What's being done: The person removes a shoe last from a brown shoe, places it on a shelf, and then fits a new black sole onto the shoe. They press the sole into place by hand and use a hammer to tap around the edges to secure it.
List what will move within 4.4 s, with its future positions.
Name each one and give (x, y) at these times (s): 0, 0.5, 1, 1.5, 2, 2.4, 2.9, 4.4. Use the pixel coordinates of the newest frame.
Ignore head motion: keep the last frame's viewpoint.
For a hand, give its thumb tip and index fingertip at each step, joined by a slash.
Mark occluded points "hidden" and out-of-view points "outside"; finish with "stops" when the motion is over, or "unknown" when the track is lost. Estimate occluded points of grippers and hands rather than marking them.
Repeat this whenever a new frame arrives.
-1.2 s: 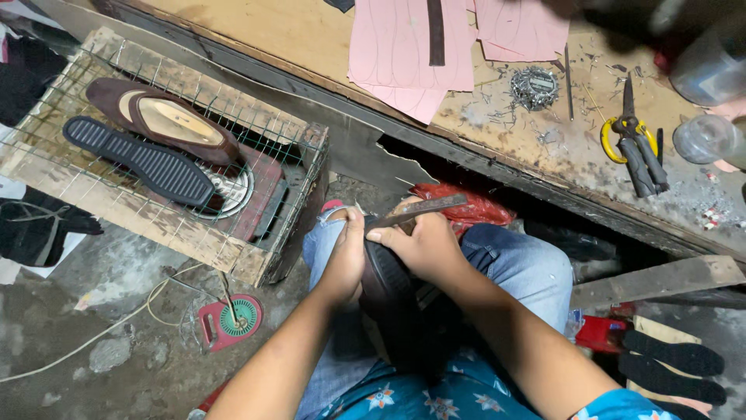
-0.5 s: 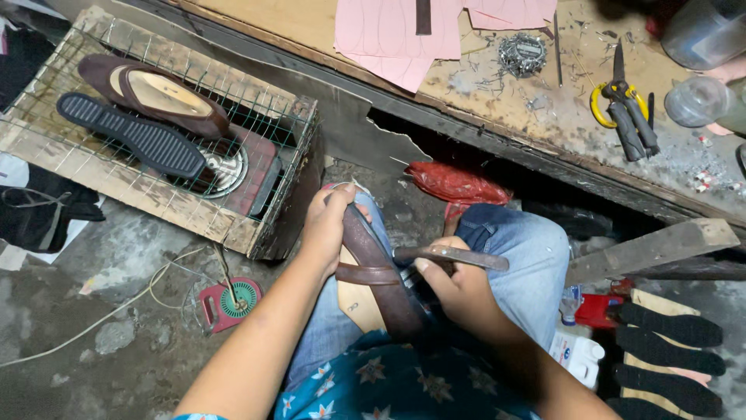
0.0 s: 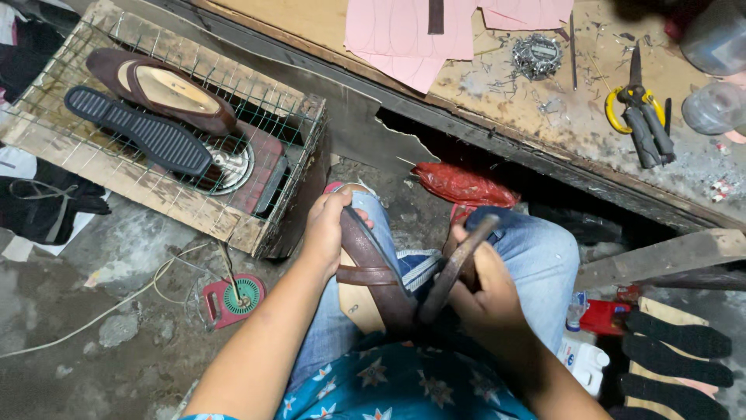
brown shoe with black sole on a last: (373, 274) (376, 277) (374, 289) (368, 279) (335, 212) (349, 214) (341, 209) (341, 184)
metal cobbler's hammer: (458, 266) (444, 280) (415, 275) (393, 248) (401, 212) (409, 212) (431, 256) (392, 168)
left hand: (345, 190)/(356, 192) (344, 191)/(351, 193) (327, 198)/(333, 203) (316, 182)/(321, 189) (306, 103)/(302, 111) (297, 116)/(322, 135) (291, 117)/(317, 130) (301, 87)/(326, 106)
right hand: (445, 277)/(459, 234) (417, 294)/(417, 277) (391, 277)/(391, 253) (370, 255)/(367, 231) (369, 206)/(373, 179) (372, 200)/(378, 169) (402, 248)/(407, 222) (364, 176)/(383, 131)

